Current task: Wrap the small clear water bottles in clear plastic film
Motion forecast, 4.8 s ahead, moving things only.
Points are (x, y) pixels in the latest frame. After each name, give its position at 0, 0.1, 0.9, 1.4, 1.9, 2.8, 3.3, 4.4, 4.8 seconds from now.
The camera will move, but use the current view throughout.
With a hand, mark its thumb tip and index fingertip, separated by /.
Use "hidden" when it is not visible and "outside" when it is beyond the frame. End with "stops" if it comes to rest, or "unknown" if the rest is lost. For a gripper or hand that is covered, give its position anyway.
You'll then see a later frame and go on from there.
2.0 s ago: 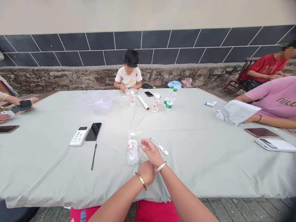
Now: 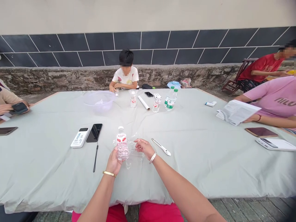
small clear water bottle with red label: (122, 145) (129, 147) (133, 151) (141, 151) (145, 148) (149, 127) (149, 127) (149, 127) (148, 120)
sheet of clear plastic film: (131, 151) (130, 151) (128, 152) (127, 153) (125, 156) (118, 160) (122, 160) (120, 148) (120, 147)
left hand: (118, 146)/(122, 144) (125, 149)/(124, 145) (124, 145)/(122, 145) (113, 144)/(113, 144) (109, 155)/(109, 146) (118, 167)/(118, 166) (108, 148)/(105, 149) (120, 139)/(119, 140) (121, 134)/(119, 136)
right hand: (138, 139)/(135, 142) (132, 142)/(130, 142) (131, 151)/(134, 143) (139, 150)/(143, 143) (144, 146)/(146, 141) (126, 170)/(121, 148) (131, 170)/(130, 171) (148, 139)/(151, 134) (145, 125)/(149, 122)

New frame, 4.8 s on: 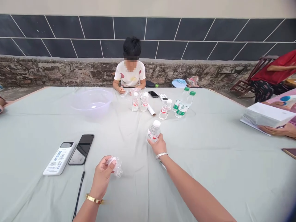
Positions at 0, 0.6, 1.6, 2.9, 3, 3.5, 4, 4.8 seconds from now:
small clear water bottle with red label: (154, 133) (153, 109) stops
small clear water bottle with red label: (135, 102) (135, 102) (136, 103) (133, 180) (134, 181) (131, 180) (133, 181) (141, 188)
sheet of clear plastic film: (116, 166) (106, 127) (95, 105) stops
sheet of clear plastic film: (135, 101) (135, 101) (136, 102) (132, 177) (133, 178) (130, 177) (132, 178) (141, 188)
white utility knife: (170, 171) (170, 171) hidden (162, 162) (151, 160) (156, 215) (167, 163) (173, 187)
left hand: (115, 159)/(113, 158) (107, 121)/(104, 121) (115, 169)/(116, 167) (132, 177)/(127, 167) (132, 177)/(127, 166) (129, 177)/(126, 167) (132, 177)/(127, 167) (136, 202)/(132, 206)
right hand: (149, 139)/(154, 134) (148, 115)/(156, 113) (133, 110)/(137, 107) (163, 167)/(163, 170) (155, 160)/(154, 163) (160, 215)/(154, 210) (170, 167)/(167, 159) (143, 181)/(140, 174)

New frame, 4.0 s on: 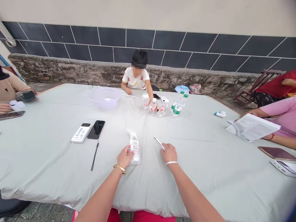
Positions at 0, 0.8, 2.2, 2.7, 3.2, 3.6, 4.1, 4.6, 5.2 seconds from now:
small clear water bottle with red label: (135, 149) (140, 148) (133, 165) (132, 169) (125, 173) (125, 173) (133, 159) (136, 172) (128, 167)
sheet of clear plastic film: (134, 146) (140, 146) (133, 165) (132, 169) (125, 170) (127, 170) (134, 157) (135, 182) (134, 171)
left hand: (133, 150)/(129, 146) (135, 161)/(132, 165) (132, 161)/(134, 157) (129, 166)/(133, 161) (117, 162)/(130, 163) (118, 161)/(129, 167) (136, 167)/(126, 155) (137, 179)/(139, 171) (131, 169)/(129, 163)
right hand: (162, 148)/(161, 144) (141, 150)/(139, 149) (139, 154)/(139, 150) (138, 151)/(138, 152) (135, 149)/(136, 149) (136, 145)/(136, 153) (136, 158)/(135, 151) (148, 156)/(144, 152) (146, 150)/(146, 156)

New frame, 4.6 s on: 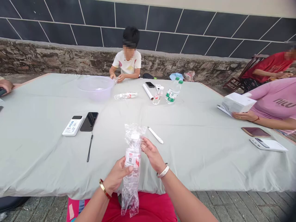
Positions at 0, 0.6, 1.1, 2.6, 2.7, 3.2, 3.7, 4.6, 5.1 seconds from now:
small clear water bottle with red label: (133, 159) (125, 155) (126, 151) (111, 147) (112, 147) (112, 146) (112, 146) (112, 148) (116, 147)
sheet of clear plastic film: (132, 168) (131, 158) (130, 153) (131, 154) (131, 154) (131, 154) (131, 154) (126, 149) (125, 152)
left hand: (134, 165)/(136, 158) (127, 156)/(126, 151) (127, 148)/(128, 148) (114, 149)/(108, 138) (114, 149)/(109, 138) (114, 149)/(109, 138) (114, 148)/(108, 139) (105, 149)/(107, 143) (113, 149)/(113, 149)
right hand: (144, 143)/(140, 139) (142, 137)/(142, 143) (139, 143)/(139, 149) (158, 140)/(158, 137) (154, 139)/(153, 134) (145, 131)/(145, 128) (154, 134)/(153, 132) (108, 147)/(117, 137) (114, 143)/(118, 138)

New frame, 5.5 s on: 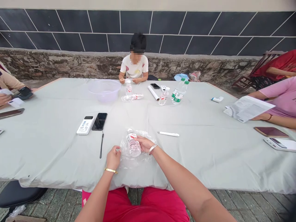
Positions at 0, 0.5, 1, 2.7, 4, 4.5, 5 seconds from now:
small clear water bottle with red label: (133, 143) (139, 144) (147, 130) (154, 121) stops
sheet of clear plastic film: (135, 150) (138, 149) (133, 142) (139, 175) (133, 160) (131, 166) (138, 173)
left hand: (120, 150)/(120, 149) (127, 146)/(126, 139) (117, 147)/(119, 149) unknown
right hand: (134, 138)/(133, 139) (140, 141)/(137, 138) (145, 134)/(147, 126) (130, 181)/(117, 161) (135, 177)/(133, 173) (135, 181)/(135, 183) (142, 169)/(140, 170)

